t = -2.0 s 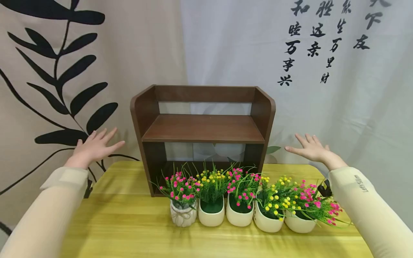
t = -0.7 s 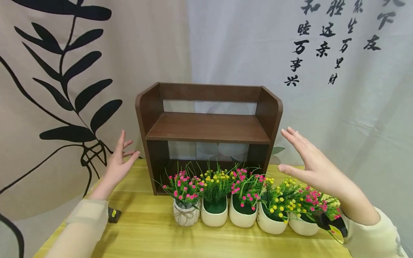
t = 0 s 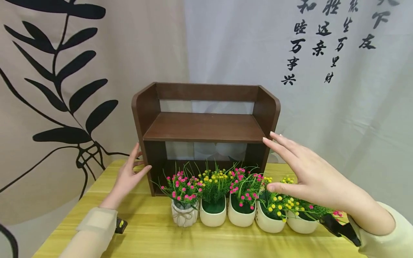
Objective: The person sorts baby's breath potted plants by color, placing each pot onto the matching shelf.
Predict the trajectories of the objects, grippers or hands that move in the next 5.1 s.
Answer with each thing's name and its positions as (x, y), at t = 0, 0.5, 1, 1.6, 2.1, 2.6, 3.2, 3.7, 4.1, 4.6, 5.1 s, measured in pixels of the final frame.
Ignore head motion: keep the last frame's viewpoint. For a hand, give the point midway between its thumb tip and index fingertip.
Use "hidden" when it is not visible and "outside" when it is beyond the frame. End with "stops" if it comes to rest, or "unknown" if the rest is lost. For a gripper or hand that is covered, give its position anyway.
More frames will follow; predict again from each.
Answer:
pink flowers in ribbed white pot with twine bow: (184, 203) (184, 203) (184, 203) (184, 203) (184, 203) (184, 203) (179, 202) (177, 202) (175, 203) (172, 196) (171, 180)
right hand: (261, 164) (265, 172) (235, 202) (203, 230) (193, 216) (186, 214) (176, 200) unknown

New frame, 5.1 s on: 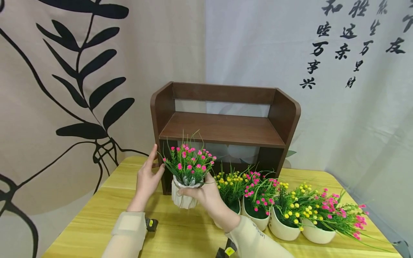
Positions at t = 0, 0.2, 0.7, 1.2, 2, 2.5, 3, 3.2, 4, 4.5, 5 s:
pink flowers in ribbed white pot with twine bow: (187, 180) (188, 169) (197, 146) (204, 124) (203, 106) (200, 102) (194, 101) (191, 103) (186, 108) (185, 109) (183, 109)
right hand: (181, 177) (182, 166) (191, 146) (197, 124) (195, 106) (192, 102) (187, 101) (185, 103) (183, 107) (181, 107) (178, 106)

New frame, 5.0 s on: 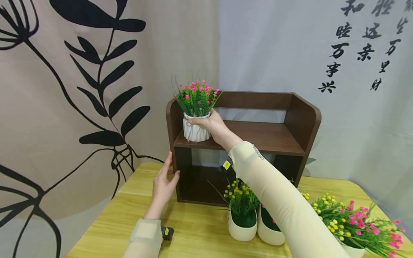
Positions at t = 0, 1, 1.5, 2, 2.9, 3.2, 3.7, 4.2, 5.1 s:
yellow flowers in cream Life pot: (243, 211) (243, 211) (243, 211) (243, 211) (243, 211) (243, 211) (243, 211) (239, 211) (228, 210)
right hand: (192, 113) (206, 122) (217, 166) (235, 233) (254, 240) (251, 238) (248, 234) (241, 225) (226, 214)

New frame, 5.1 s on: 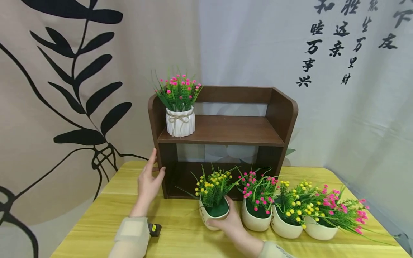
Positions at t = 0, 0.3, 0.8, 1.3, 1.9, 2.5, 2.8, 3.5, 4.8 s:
yellow flowers in cream Life pot: (214, 203) (211, 203) (203, 205) (203, 201) (203, 200) (201, 196) (199, 195) (196, 188) (194, 181)
right hand: (213, 207) (210, 208) (203, 210) (205, 204) (204, 202) (203, 199) (201, 198) (197, 191) (200, 182)

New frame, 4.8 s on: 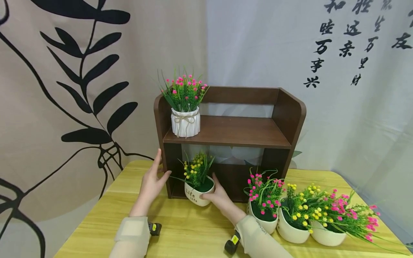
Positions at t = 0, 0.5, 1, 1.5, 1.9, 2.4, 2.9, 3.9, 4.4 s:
yellow flowers in cream Life pot: (199, 181) (201, 176) (199, 173) stops
right hand: (204, 183) (209, 180) (208, 178) (206, 179) (207, 194) (230, 226) (262, 235) (269, 221) (262, 212)

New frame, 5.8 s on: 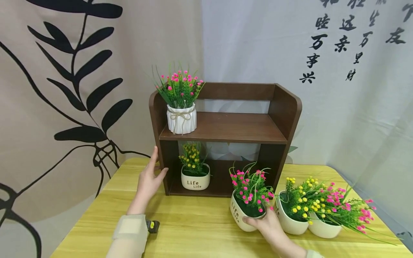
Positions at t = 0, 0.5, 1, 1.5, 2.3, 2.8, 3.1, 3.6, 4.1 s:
pink flowers in cream Life pot: (249, 201) (248, 193) (248, 186) (247, 178) (248, 162) (248, 149) (249, 140) (247, 128) (242, 122)
right hand: (245, 208) (244, 200) (250, 194) (249, 187) (252, 171) (250, 158) (255, 150) (252, 135) (245, 129)

